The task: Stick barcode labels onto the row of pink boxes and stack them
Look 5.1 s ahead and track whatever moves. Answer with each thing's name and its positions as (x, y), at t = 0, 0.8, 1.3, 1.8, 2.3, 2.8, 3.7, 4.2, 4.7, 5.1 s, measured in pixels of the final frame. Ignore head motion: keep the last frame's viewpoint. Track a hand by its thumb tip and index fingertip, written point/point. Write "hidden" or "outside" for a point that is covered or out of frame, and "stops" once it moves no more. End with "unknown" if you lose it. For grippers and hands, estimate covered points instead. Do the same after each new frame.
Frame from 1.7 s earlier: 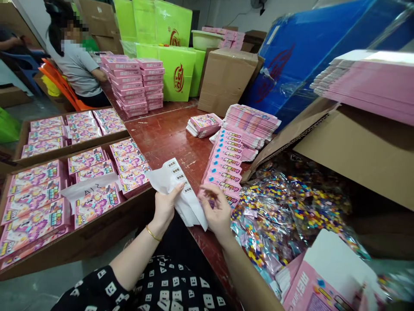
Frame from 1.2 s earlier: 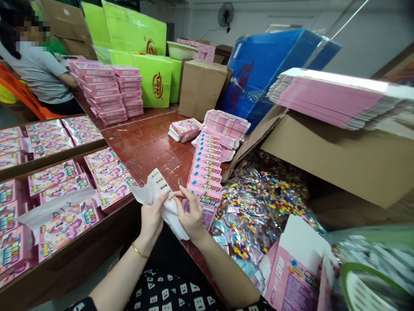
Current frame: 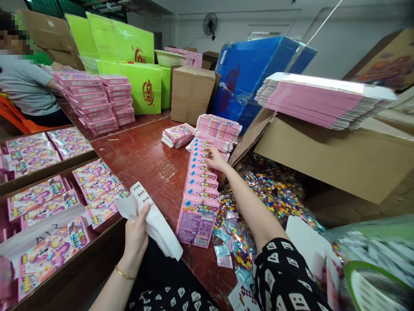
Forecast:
white barcode label sheet: (151, 220) (162, 222) (159, 229) (160, 234) (154, 232) (141, 230) (143, 226) (142, 223) (142, 225) (145, 225)
left hand: (149, 202)/(142, 195) (159, 206)/(155, 201) (157, 203)/(154, 200) (159, 205)/(157, 202) (143, 206)/(143, 202) (128, 208)/(127, 204) (131, 206)/(131, 202) (131, 204)/(131, 200) (130, 205)/(129, 201) (135, 206)/(137, 202)
right hand: (205, 160)/(202, 153) (169, 199)/(174, 200) (172, 214)/(166, 214) (170, 213)/(166, 205) (205, 144)/(205, 131) (206, 151)/(203, 142) unknown

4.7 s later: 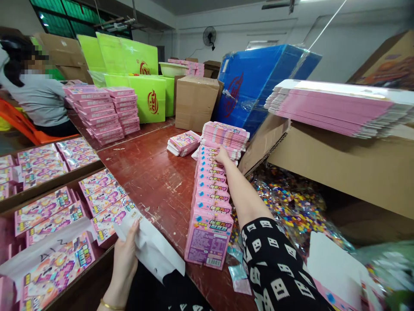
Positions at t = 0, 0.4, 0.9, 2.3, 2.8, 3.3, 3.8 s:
white barcode label sheet: (150, 244) (155, 247) (150, 267) (167, 223) stops
left hand: (137, 220)/(136, 215) (144, 223)/(145, 218) (147, 225)/(149, 222) (157, 201)/(158, 199) stops
right hand: (215, 156)/(215, 148) (156, 213)/(159, 210) (164, 233)/(157, 235) (215, 149)/(213, 140) (214, 154)/(212, 142) (215, 151)/(212, 148) (214, 141)/(213, 134)

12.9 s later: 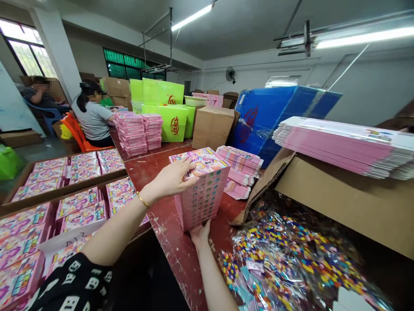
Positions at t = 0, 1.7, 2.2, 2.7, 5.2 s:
batch of pink boxes: (201, 189) (178, 193) (186, 191) (177, 183) (185, 142)
left hand: (199, 177)/(197, 169) (190, 171)/(187, 165) (181, 170)/(178, 159) (188, 228)/(160, 217) (197, 170)/(186, 153)

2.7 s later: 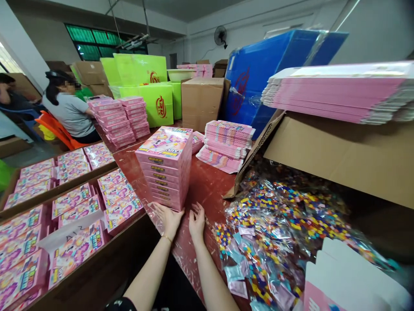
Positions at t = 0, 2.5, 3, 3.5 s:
batch of pink boxes: (167, 168) (172, 125) stops
left hand: (184, 208)/(153, 203) (188, 152)/(175, 136) (191, 160)/(178, 146) unknown

